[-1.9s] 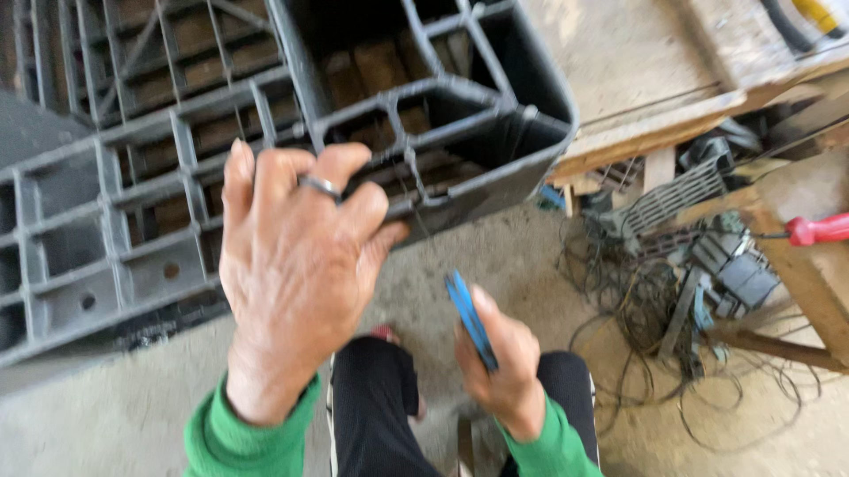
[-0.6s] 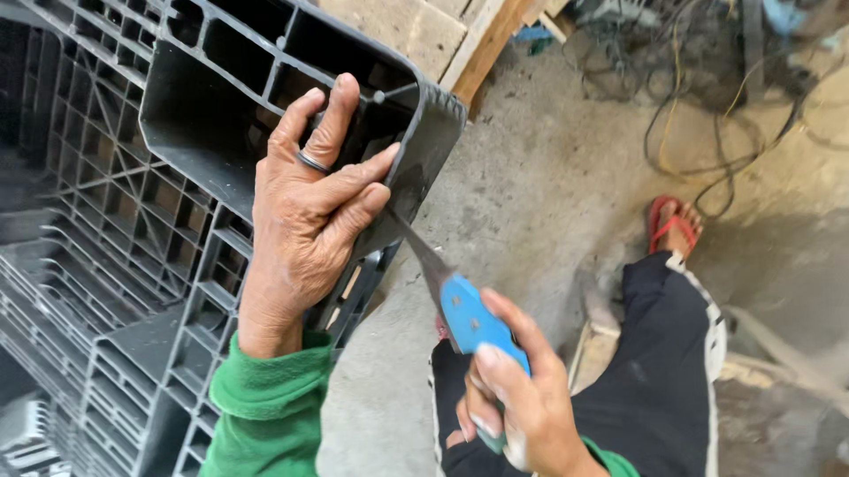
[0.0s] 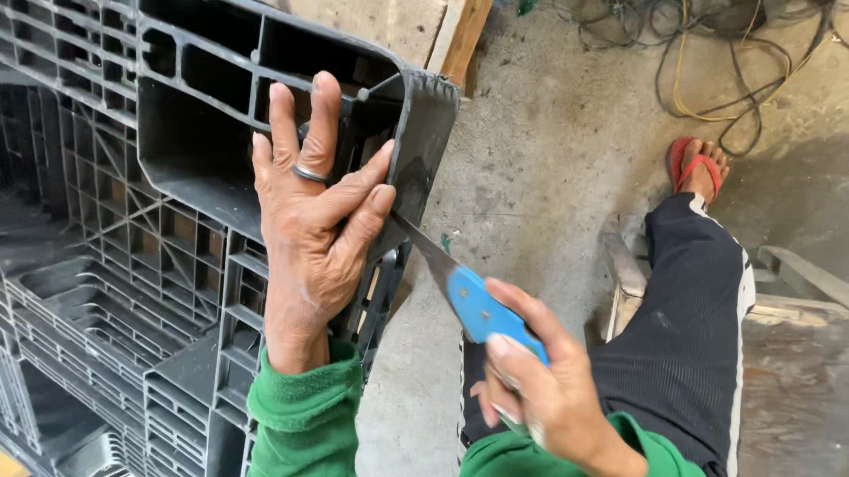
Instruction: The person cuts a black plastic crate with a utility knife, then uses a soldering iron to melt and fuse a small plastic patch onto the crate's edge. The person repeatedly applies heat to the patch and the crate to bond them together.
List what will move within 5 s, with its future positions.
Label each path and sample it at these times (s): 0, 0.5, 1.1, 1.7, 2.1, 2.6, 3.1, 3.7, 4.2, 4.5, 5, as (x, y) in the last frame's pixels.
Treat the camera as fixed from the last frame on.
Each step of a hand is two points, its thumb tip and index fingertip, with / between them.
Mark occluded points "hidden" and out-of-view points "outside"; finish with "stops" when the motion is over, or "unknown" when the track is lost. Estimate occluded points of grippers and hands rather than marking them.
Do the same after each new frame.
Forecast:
blue-handled hand saw: (478, 307) (478, 255) (488, 289) (505, 288) (474, 262) (485, 294) (488, 292) (464, 307) (443, 252) (446, 275) (427, 220)
left hand: (393, 183)/(395, 140) (391, 171)/(389, 129) (303, 89)/(282, 31) (322, 112)/(293, 57) (394, 142)/(302, 58) (405, 132)/(300, 41) (401, 124)/(303, 44) (404, 105)/(291, 28) (391, 110)/(301, 54) (388, 107)/(294, 50) (378, 98)/(289, 54)
right hand: (482, 317)/(472, 253) (520, 314)/(498, 264) (494, 303)/(478, 235) (544, 344)/(530, 285) (510, 319)/(498, 258) (502, 303)/(484, 241) (500, 309)/(487, 244) (473, 313)/(468, 248) (458, 291)/(454, 226) (450, 310)/(454, 241) (447, 289)/(449, 225)

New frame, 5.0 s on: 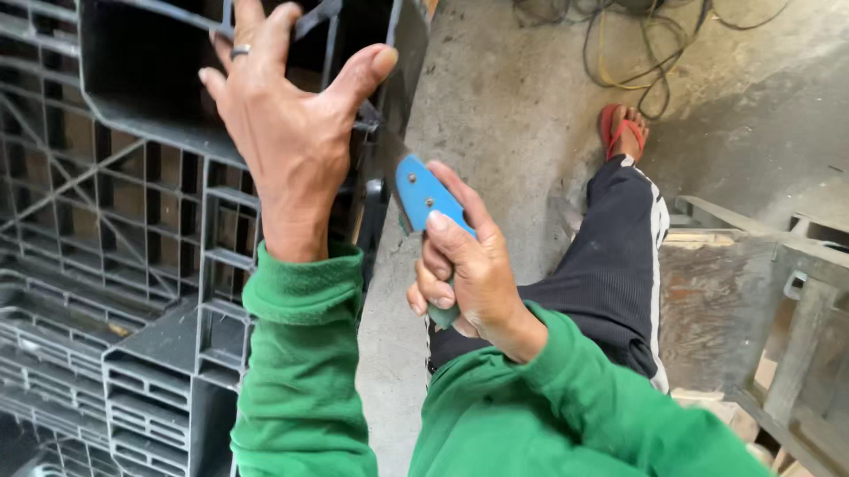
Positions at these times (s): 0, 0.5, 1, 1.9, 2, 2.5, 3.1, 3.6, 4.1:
blue-handled hand saw: (422, 193) (424, 227) (446, 253) (409, 224) (390, 205) (320, 191) (266, 189) (215, 142) (135, 174)
left hand: (381, 84)/(299, 45) (383, 76)/(298, 34) (317, 51)/(293, 34) (173, 56)/(144, 23) (167, 52)/(134, 15) (224, 122)/outside (228, 121)/(174, 12) (202, 105)/(155, 1) (169, 86)/outside
right hand: (443, 252)/(439, 199) (444, 252)/(436, 201) (448, 252)/(440, 197) (453, 293)/(426, 203) (418, 278)/(410, 186) (296, 243)/(354, 186) (221, 236)/(296, 181) (155, 177)/(247, 130) (66, 206)/(178, 147)

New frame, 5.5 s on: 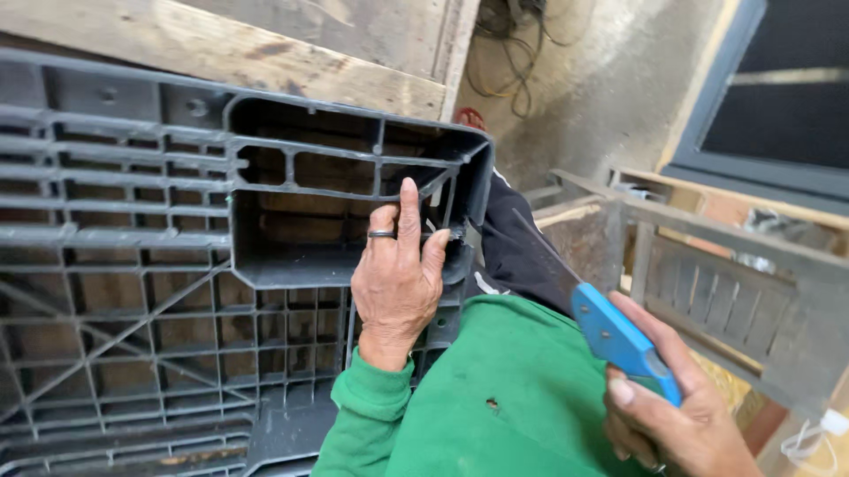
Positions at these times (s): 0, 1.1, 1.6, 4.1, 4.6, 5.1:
blue-handled hand saw: (605, 327) (600, 188) (587, 220) (545, 270) (532, 262) (537, 283)
left hand: (446, 234)/(405, 181) (490, 262)/(476, 270) (495, 266)/(475, 278) unknown
right hand: (610, 390)/(607, 316) (635, 197)/(594, 179) (617, 234)/(577, 203) (562, 290)/(541, 237) (553, 289)/(536, 236) (547, 300)/(533, 243)

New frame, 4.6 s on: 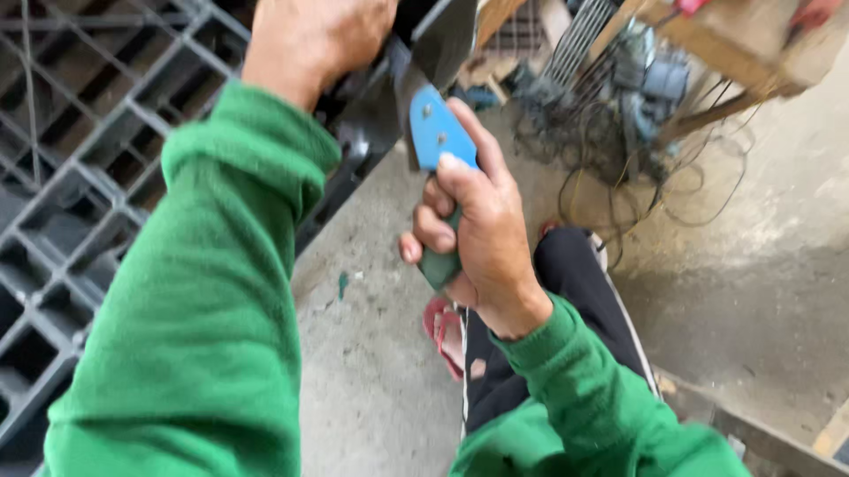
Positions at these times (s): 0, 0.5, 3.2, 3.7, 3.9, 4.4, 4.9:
blue-handled hand saw: (435, 130) (427, 157) (426, 86) (440, 160) (429, 125) (559, 166) outside
right hand: (451, 186)/(460, 120) (427, 164)/(445, 93) (461, 157)/(397, 84) (473, 176)/(410, 114) (461, 159)/(397, 94) (578, 194)/(563, 130) outside

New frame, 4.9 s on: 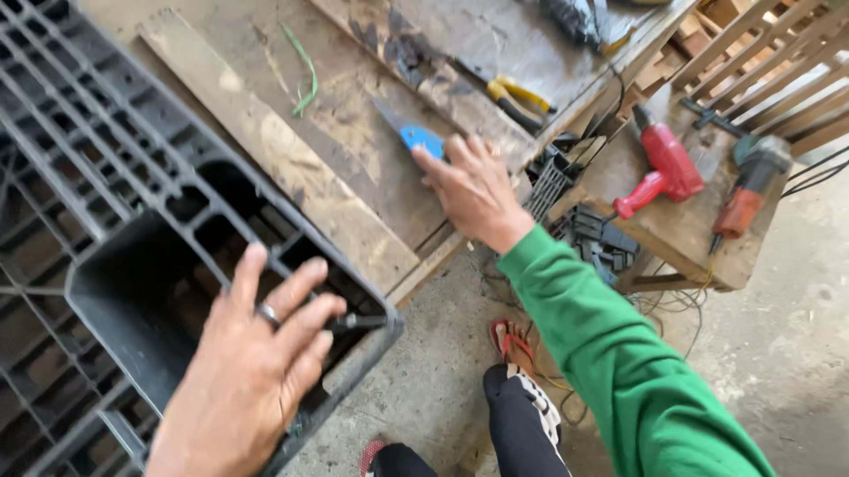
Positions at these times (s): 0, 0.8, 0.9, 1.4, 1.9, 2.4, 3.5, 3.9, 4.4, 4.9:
blue-handled hand saw: (422, 142) (392, 115) stops
short black plastic strip: hidden outside outside outside outside (441, 237) (212, 413) (313, 417) (639, 247) (597, 88)
left hand: (325, 346)/(333, 308) (485, 118)/(481, 118) (485, 110)/(479, 118) outside outside (447, 264)/(438, 255) outside outside (628, 284)/(625, 302) (615, 107)/(606, 100)
right hand: (434, 178)/(418, 147) (476, 188)/(458, 187) (480, 188)/(468, 185) (622, 32)/(598, 34) (666, 84)/(638, 86) (615, 87)/(583, 94) (509, 374)/(485, 356) (505, 383)/(471, 364) (637, 252)/(604, 243) (655, 68)/(643, 45)

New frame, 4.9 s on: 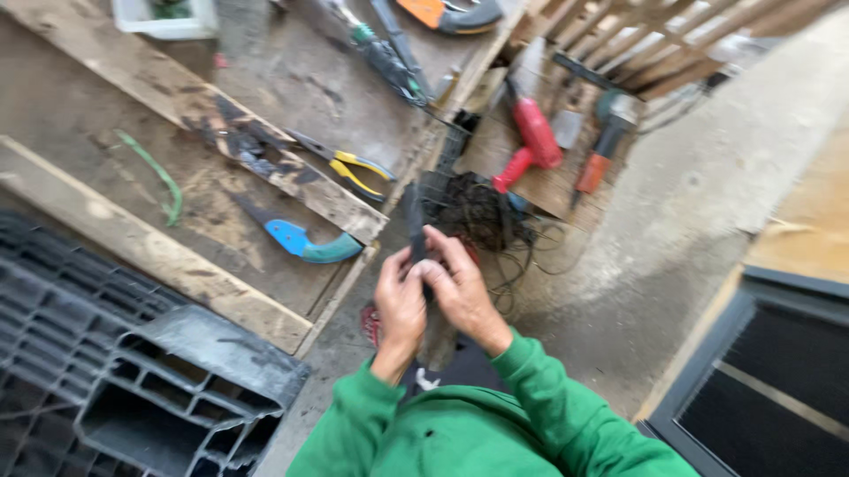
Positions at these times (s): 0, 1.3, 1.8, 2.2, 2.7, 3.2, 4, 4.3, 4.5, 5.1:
short black plastic strip: (414, 228) (407, 12) (407, 12) (407, 12) (407, 12) (407, 12) (407, 12) hidden hidden hidden
left hand: (417, 264)/(415, 250) (436, 165)/(434, 159) (477, 166)/(474, 161) (561, 156)/(555, 149) (574, 115)/(566, 87) (566, 105)/(552, 86) (547, 161)/(543, 148) (515, 208)/(511, 199) (502, 210)/(503, 206) (532, 231)/(529, 223)
right hand: (423, 265)/(423, 231) (441, 160)/(426, 147) (482, 157)/(472, 148) (578, 145)/(576, 139) (583, 102)/(598, 86) (607, 125)/(603, 130) (569, 145)/(581, 140) (520, 197)/(519, 192) (514, 211)/(513, 200) (543, 195)/(552, 187)

